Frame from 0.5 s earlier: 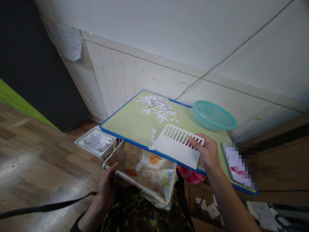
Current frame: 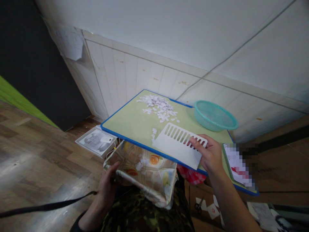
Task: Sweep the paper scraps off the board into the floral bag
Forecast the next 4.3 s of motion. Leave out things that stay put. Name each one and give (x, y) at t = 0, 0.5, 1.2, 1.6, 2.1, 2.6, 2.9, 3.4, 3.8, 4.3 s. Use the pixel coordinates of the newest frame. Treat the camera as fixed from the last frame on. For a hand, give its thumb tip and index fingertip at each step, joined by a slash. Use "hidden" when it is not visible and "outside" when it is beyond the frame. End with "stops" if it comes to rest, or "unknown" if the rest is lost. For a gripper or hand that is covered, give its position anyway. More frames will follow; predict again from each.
white slotted plastic scraper: (180, 144) (173, 133) (172, 143) (180, 122) (192, 122) (188, 119) (189, 121) (184, 123) (182, 129) (180, 142)
right hand: (191, 140)/(191, 140) (181, 132)/(182, 132) (182, 140)/(183, 139) (187, 119)/(188, 119) (197, 120)/(198, 121) (195, 120)/(195, 120) (194, 122)/(195, 122) (191, 124)/(192, 125) (188, 129)/(189, 131) (188, 143)/(187, 144)

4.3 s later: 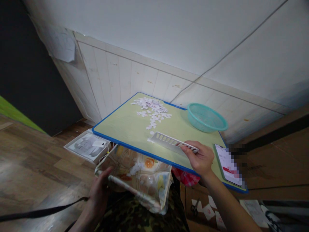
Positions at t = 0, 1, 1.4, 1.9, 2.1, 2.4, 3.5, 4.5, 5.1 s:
white slotted plastic scraper: (173, 144) (170, 152) (168, 156) (168, 154) (165, 155) (171, 141) (168, 133) (166, 143) (178, 144)
right hand: (181, 145)/(180, 146) (180, 153)/(179, 154) (178, 155)/(177, 156) (178, 153)/(177, 155) (174, 154)/(172, 155) (179, 144)/(179, 144) (174, 137)/(174, 136) (175, 143)/(175, 143) (186, 145)/(187, 146)

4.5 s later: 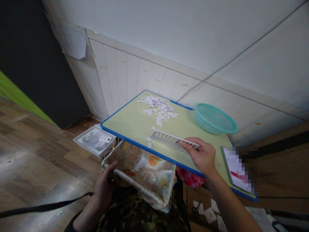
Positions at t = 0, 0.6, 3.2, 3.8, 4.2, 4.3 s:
white slotted plastic scraper: (173, 142) (185, 144) (175, 151) (173, 142) (174, 146) (174, 147)
right hand: (182, 142)/(182, 143) (194, 145)/(194, 146) (185, 149)/(185, 150) (181, 141)/(182, 141) (183, 145)/(184, 145) (184, 146)/(184, 146)

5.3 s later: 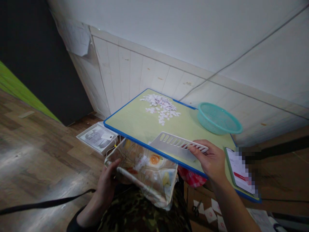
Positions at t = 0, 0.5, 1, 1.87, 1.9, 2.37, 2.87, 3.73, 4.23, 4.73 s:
white slotted plastic scraper: (177, 148) (177, 147) (181, 126) (178, 138) (179, 139) (184, 154) (184, 155) (175, 146) (177, 154) (179, 119)
right hand: (188, 145)/(189, 145) (187, 146)/(187, 147) (187, 128)/(188, 128) (186, 140)/(186, 140) (187, 141)/(187, 141) (193, 155)/(192, 155) (194, 157)/(194, 158) (184, 150)/(181, 149) (184, 156)/(181, 156) (185, 122)/(185, 121)

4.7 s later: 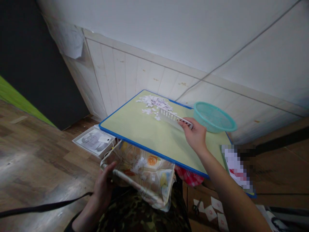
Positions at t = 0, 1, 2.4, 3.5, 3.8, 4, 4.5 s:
white slotted plastic scraper: (174, 119) (167, 121) (176, 132) (176, 123) stops
right hand: (180, 122)/(180, 121) (172, 124)/(172, 123) (185, 134)/(184, 133) (181, 123)/(182, 123) (183, 122)/(183, 122) stops

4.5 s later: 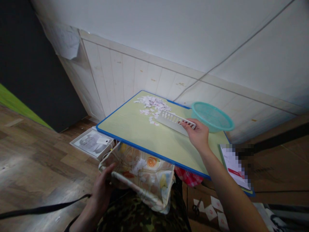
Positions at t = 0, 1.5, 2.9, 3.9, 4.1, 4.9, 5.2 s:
white slotted plastic scraper: (175, 122) (166, 152) (175, 129) stops
right hand: (183, 122)/(183, 122) (175, 154)/(172, 154) (160, 121)/(159, 120) (165, 113)/(168, 115) (165, 112)/(169, 112) (168, 111)/(168, 114) (169, 112)/(167, 111)

